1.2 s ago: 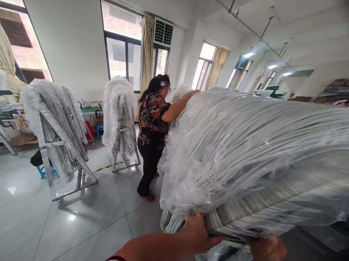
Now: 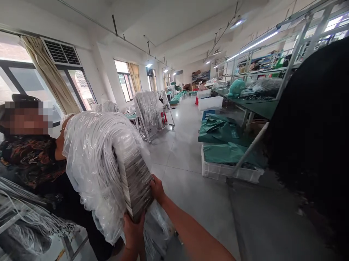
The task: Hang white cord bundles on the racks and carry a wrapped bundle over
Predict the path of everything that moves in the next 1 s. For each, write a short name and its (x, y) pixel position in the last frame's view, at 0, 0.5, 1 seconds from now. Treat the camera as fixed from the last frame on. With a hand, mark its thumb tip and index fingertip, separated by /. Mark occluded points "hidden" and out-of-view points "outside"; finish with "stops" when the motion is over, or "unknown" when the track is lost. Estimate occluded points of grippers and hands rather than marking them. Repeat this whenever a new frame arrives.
metal rack with plastic-wrapped white cords: (112, 170) (101, 159) (98, 150)
right hand: (150, 179)/(147, 180) (132, 165)/(131, 166) (126, 155)/(125, 156)

